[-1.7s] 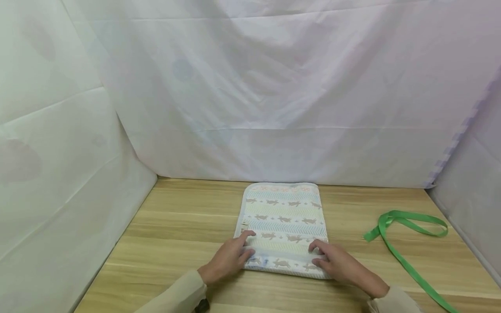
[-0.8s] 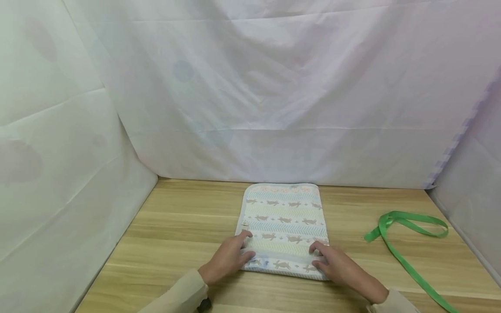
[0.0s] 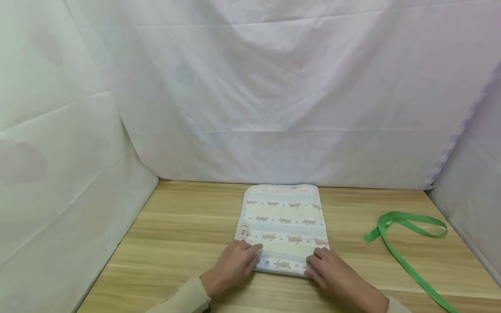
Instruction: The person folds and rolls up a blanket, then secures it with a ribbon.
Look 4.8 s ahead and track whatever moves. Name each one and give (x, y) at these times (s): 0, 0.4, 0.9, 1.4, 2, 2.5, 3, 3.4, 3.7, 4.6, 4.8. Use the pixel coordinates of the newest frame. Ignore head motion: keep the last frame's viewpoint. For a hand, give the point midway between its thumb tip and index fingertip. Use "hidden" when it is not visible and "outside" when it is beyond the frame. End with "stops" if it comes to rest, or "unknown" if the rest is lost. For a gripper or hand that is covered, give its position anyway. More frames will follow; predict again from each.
left hand: (261, 256) (258, 263) (257, 258) (258, 257) (259, 250) (261, 242) (256, 234) (256, 233) (257, 234) (260, 236) (262, 239)
right hand: (308, 272) (311, 275) (311, 269) (310, 265) (309, 260) (311, 255) (312, 248) (312, 248) (311, 247) (307, 252) (306, 254)

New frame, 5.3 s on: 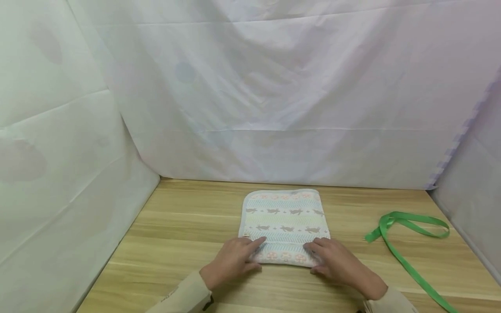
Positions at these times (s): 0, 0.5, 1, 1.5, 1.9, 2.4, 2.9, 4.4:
left hand: (264, 256) (262, 253) (262, 250) (262, 246) (263, 239) (259, 234) (259, 233) (262, 237)
right hand: (309, 262) (311, 257) (310, 254) (310, 253) (311, 247) stops

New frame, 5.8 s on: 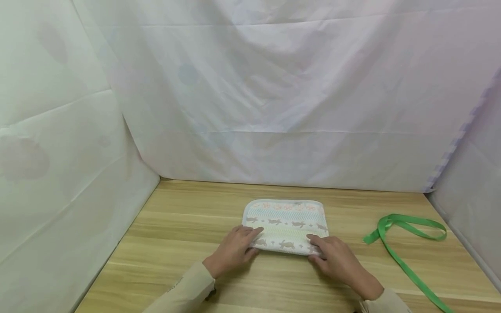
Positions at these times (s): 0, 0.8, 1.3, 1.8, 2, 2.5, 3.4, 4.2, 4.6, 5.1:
left hand: (262, 242) (263, 237) (262, 235) (261, 230) (261, 229) (261, 229) (262, 230) (266, 238) stops

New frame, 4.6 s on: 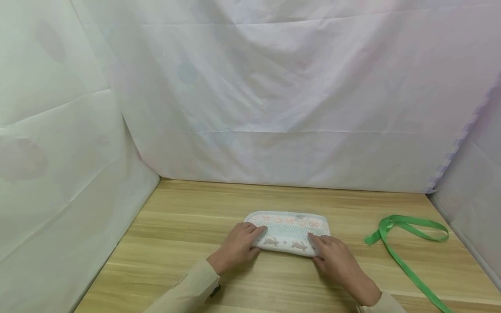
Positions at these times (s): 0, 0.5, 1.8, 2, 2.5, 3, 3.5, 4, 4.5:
pastel rabbit-patterned blanket: (287, 233) (288, 234) (288, 235) (287, 234) (286, 235) (285, 234) (286, 233) (285, 230) (285, 208)
left hand: (264, 240) (266, 240) (263, 225) (263, 223) (263, 225) (268, 225) (275, 231) (270, 226) (268, 205)
right hand: (313, 248) (316, 247) (312, 227) (313, 227) (312, 229) (302, 233) (306, 236) (305, 228) (304, 204)

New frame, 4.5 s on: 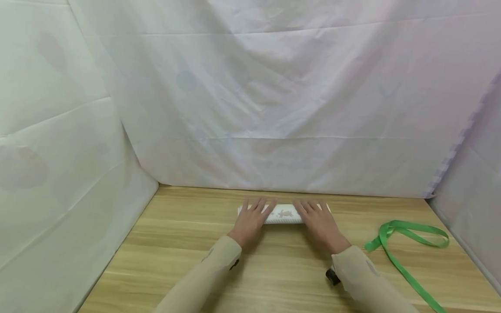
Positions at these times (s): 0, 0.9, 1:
left hand: (268, 210) (277, 216) (278, 215)
right hand: (303, 210) (303, 220) (304, 220)

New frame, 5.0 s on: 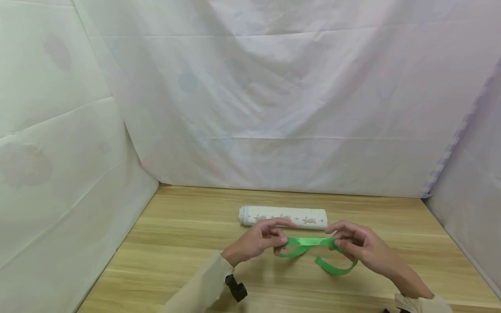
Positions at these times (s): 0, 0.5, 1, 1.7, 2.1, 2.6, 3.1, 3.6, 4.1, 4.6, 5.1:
green satin ribbon: (312, 242) (306, 240) (300, 238) (299, 239) (297, 242) (296, 248) stops
left hand: (293, 236) (263, 229) (238, 227) (211, 226) (204, 229) (200, 233) (197, 233) (211, 223) (244, 218) (264, 218) (271, 215)
right hand: (335, 239) (357, 239) (370, 237) (390, 236) (394, 243) (387, 249) (389, 251) (375, 243) (334, 231) (309, 223) (305, 218)

